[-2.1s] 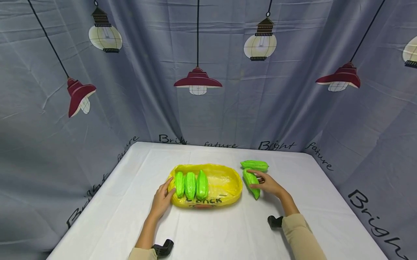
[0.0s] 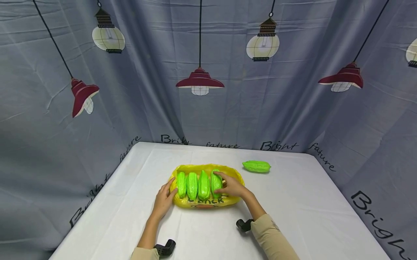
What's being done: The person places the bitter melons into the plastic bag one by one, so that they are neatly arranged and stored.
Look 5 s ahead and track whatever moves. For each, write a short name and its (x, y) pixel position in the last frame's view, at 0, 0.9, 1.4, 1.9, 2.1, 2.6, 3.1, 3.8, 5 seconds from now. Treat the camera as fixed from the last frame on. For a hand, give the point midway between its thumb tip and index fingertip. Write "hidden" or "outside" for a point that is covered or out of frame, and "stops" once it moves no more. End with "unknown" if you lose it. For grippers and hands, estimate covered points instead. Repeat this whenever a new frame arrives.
right hand: (217, 182) (216, 183) (219, 181) (234, 165) (242, 159) (254, 153) (259, 163) (259, 167) (256, 170)

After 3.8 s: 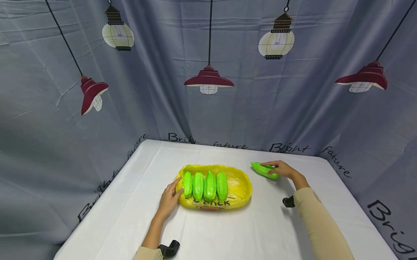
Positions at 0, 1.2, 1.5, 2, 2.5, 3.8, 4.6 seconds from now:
green bitter melon: (265, 170) (263, 172) (263, 172) (259, 168) (243, 173) (234, 185) (233, 185)
right hand: (268, 170) (265, 173) (265, 172) (261, 168) (245, 175) (235, 187) (234, 187)

